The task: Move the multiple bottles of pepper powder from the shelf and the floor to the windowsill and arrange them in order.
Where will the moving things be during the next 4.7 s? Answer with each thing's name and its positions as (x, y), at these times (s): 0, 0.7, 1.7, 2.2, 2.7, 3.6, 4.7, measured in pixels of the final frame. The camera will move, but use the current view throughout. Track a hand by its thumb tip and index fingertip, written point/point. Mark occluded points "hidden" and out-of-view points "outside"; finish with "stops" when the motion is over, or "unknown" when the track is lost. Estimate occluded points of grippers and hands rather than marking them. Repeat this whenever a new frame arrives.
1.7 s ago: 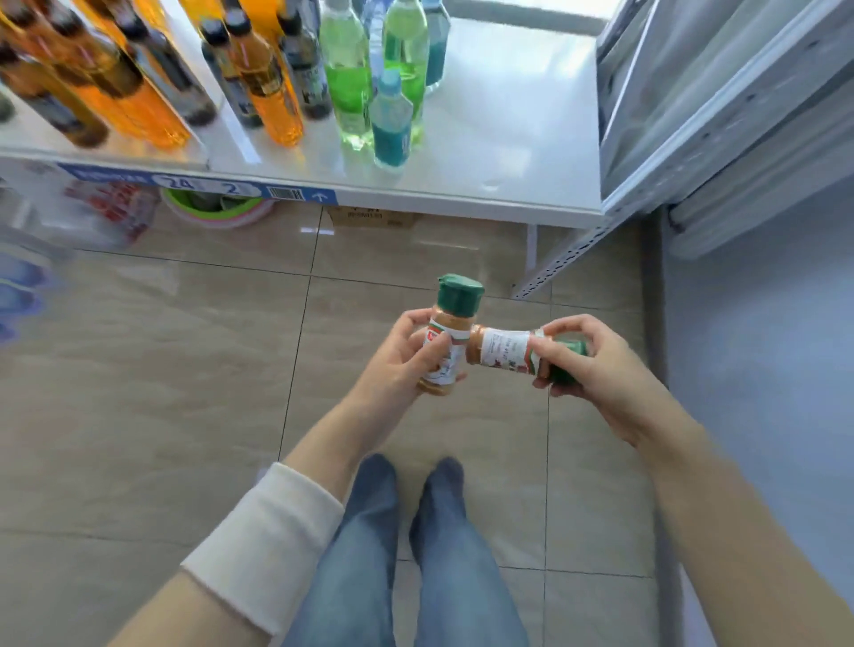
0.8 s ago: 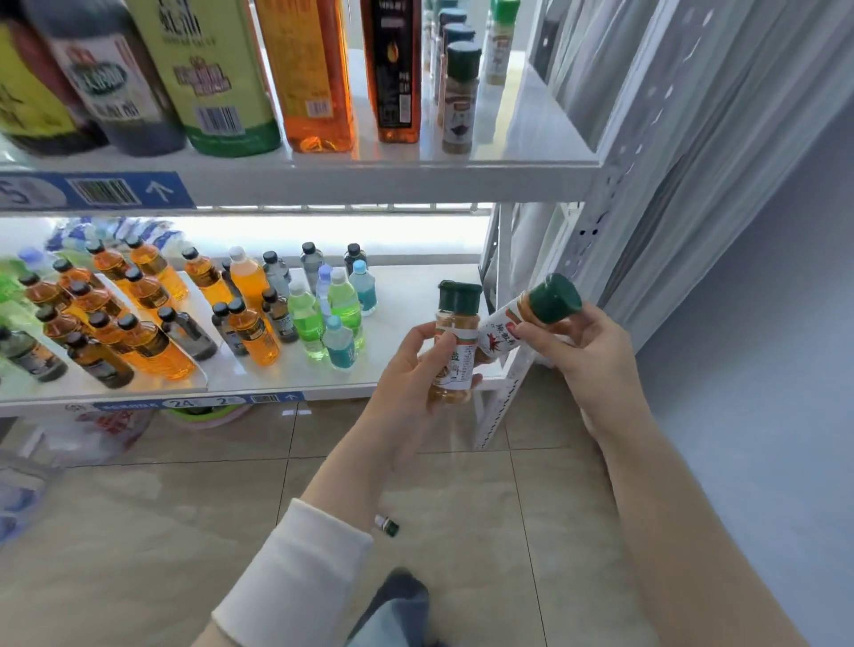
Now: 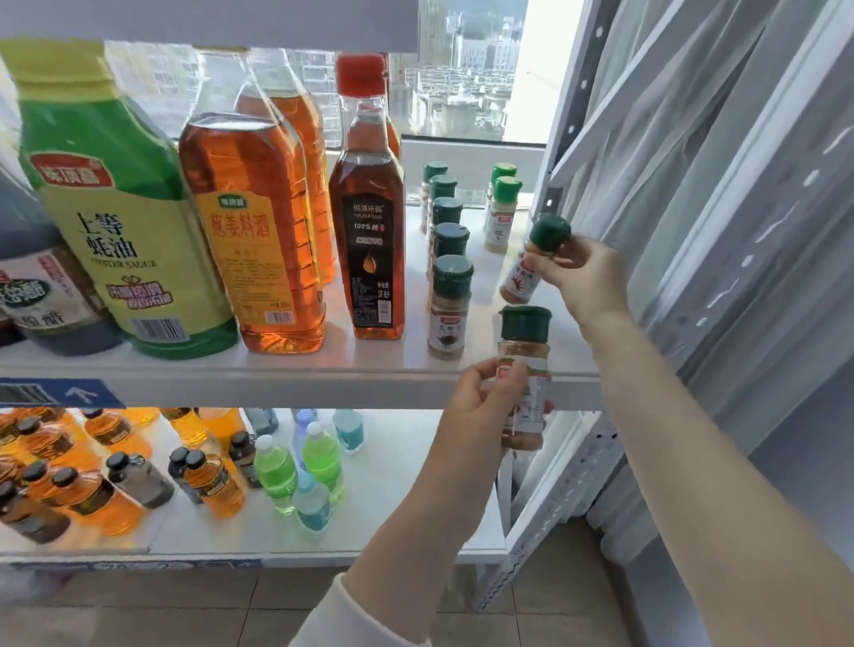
pepper jar with dark green cap: (532, 259) (511, 221) (511, 213) stops
pepper jar with dark green cap: (523, 378) (507, 310) (513, 261) stops
left hand: (522, 367)/(528, 361) (517, 310)/(513, 290) (531, 305)/(493, 265) (542, 329)/(510, 281) (369, 583)/(362, 519) outside outside
right hand: (523, 258)/(545, 237) (501, 223)/(523, 207) (509, 249)/(531, 218) (513, 261)/(550, 221) (464, 532)/(494, 491) outside outside

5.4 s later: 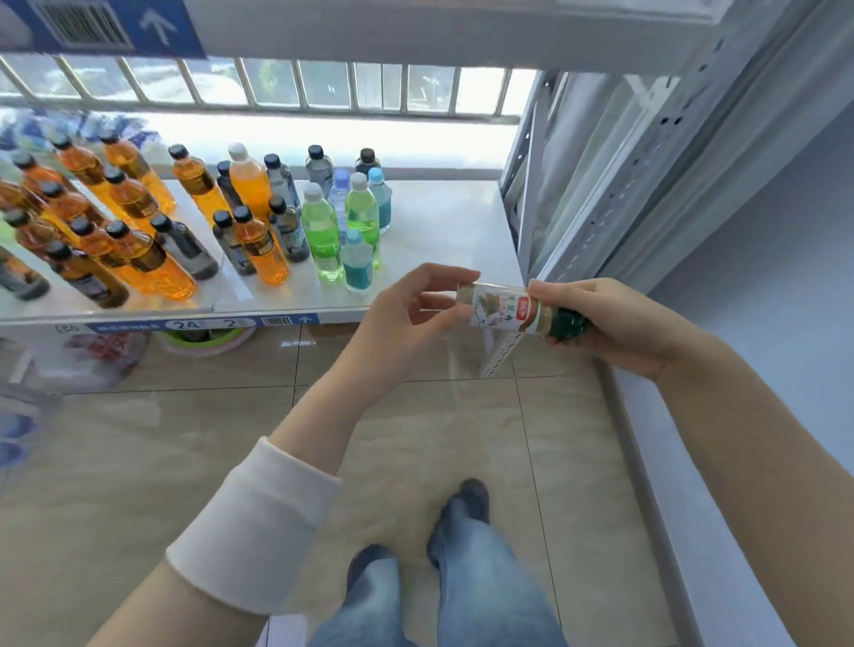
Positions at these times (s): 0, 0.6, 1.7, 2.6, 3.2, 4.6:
pepper jar with dark green cap: (520, 312) outside outside outside stops
left hand: (471, 307)/(481, 274) (717, 4)/outside outside outside outside outside
right hand: (532, 288)/(509, 316) outside outside outside outside outside

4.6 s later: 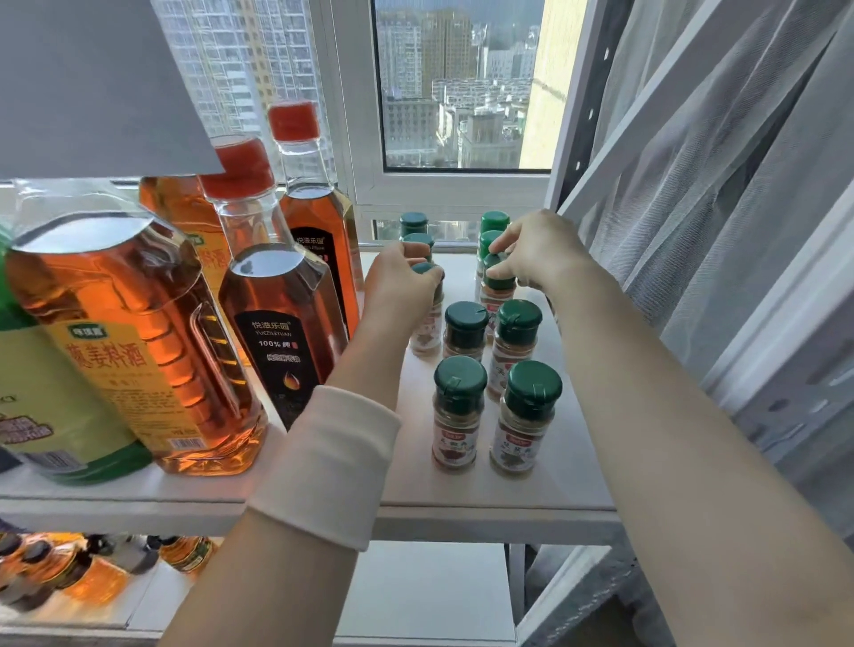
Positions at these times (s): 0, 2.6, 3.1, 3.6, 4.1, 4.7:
pepper jar with dark green cap: (427, 308) (453, 292) stops
pepper jar with dark green cap: (414, 224) hidden hidden (455, 228) stops

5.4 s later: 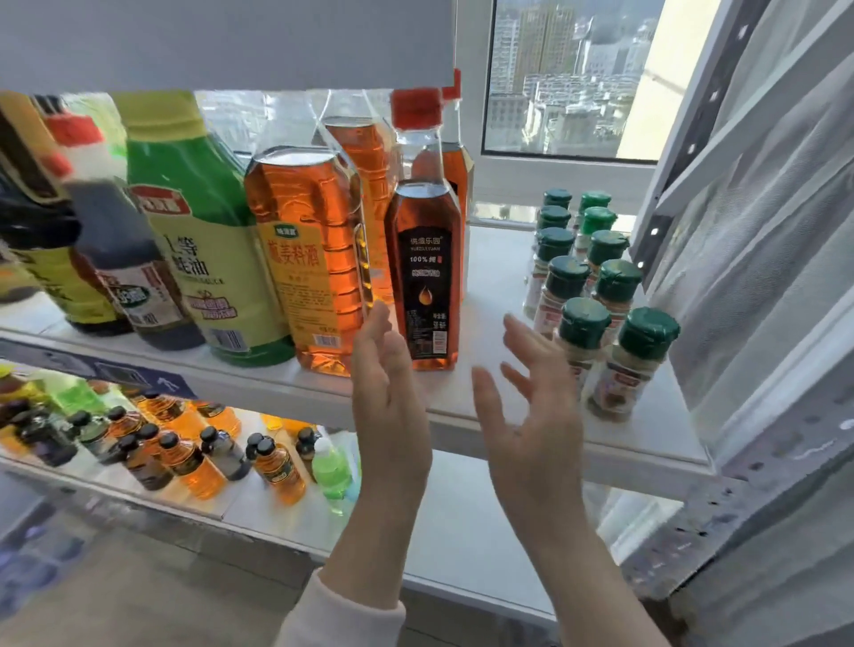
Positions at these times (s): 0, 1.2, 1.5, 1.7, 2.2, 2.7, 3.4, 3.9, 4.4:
red-capped oil bottle with black label: (424, 253) (470, 275) stops
red-capped oil bottle with black label: (455, 173) (455, 173) (455, 173) (439, 207) (439, 211) (453, 207) (463, 185) stops
left hand: (395, 332)/(390, 293) (392, 304)/(424, 279) (395, 231)/(404, 232) (395, 222)/(412, 227) (395, 218)/(414, 226) (402, 208)/(443, 226) (415, 220)/(473, 240) (423, 222)/(489, 246) (442, 232)/(488, 252)
right hand: (473, 357)/(503, 312) (485, 351)/(497, 319) (551, 298)/(542, 256) (583, 247)/(540, 230) (550, 146)/(442, 200) (562, 143)/(456, 210) (579, 163)/(484, 218) (546, 184)/(455, 206) (541, 184)/(449, 211)

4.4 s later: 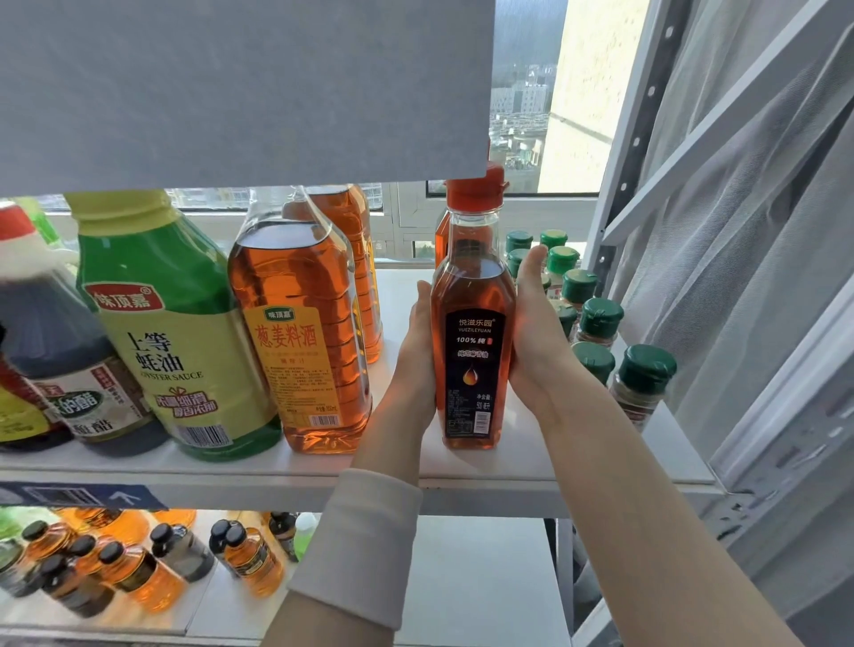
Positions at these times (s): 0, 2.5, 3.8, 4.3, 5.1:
red-capped oil bottle with black label: (444, 243) (412, 258) stops
amber cooking wine bottle with yellow label: (300, 324) (356, 323) (347, 328) (341, 327) (367, 328)
amber cooking wine bottle with yellow label: (350, 233) (350, 233) (339, 247) (342, 231) (296, 236)
left hand: (429, 288)/(474, 302) (266, 374)/(299, 337) (285, 287)/(350, 284) (295, 285)/(363, 289) (273, 320)/(319, 306)
right hand: (529, 240)/(442, 272) (420, 413)/(407, 371) (400, 411)/(397, 365) (401, 430)/(397, 368) (419, 417)/(415, 368)

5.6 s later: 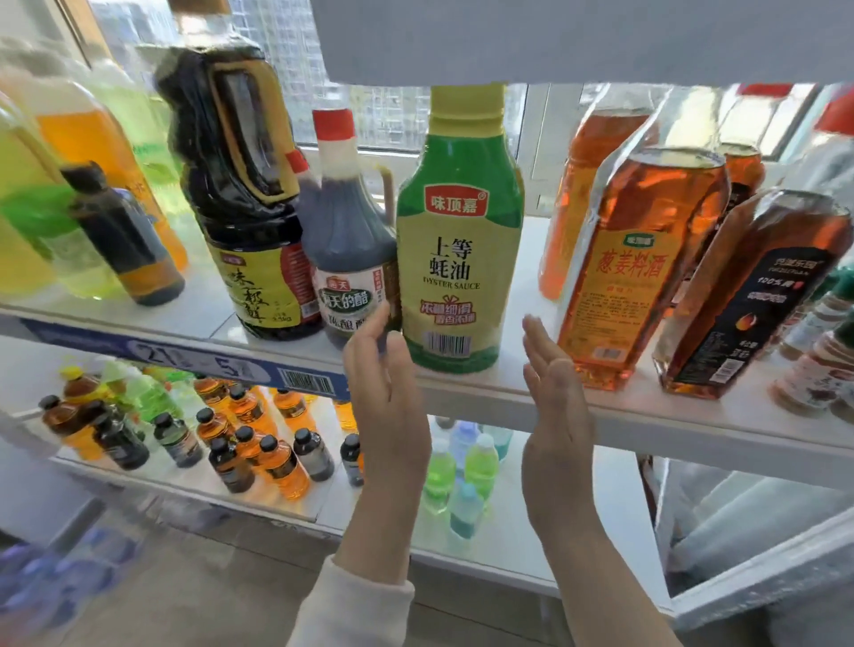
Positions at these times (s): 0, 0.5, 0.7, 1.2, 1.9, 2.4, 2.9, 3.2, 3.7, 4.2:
green oyster sauce bottle: (458, 233) (472, 232) (491, 233) (501, 230) (510, 236) stops
dark vinegar jug with red cap: (347, 240) (347, 240) (347, 240) (347, 240) (347, 240) (362, 240) (378, 241) stops
large dark soy sauce jug with yellow label: (240, 187) (240, 187) (240, 187) (240, 187) (240, 187) (240, 187) (240, 187) (240, 187) (235, 190) (262, 187)
left hand: (393, 335)/(393, 299) (417, 321)/(415, 298) (432, 323)/(433, 295) (446, 323)/(444, 293) (298, 321)/(303, 292) (322, 308)/(335, 284) (336, 310)/(346, 281) (295, 310)/(318, 284) (205, 274)/(219, 249) (216, 269)/(247, 248)
right hand: (561, 362)/(532, 316) (514, 335)/(510, 303) (528, 341)/(530, 306) (537, 343)/(535, 309) (391, 329)/(393, 297) (388, 320)/(405, 292) (397, 326)/(417, 291) (356, 355)/(378, 314) (273, 296)/(279, 267) (297, 302)/(325, 278)

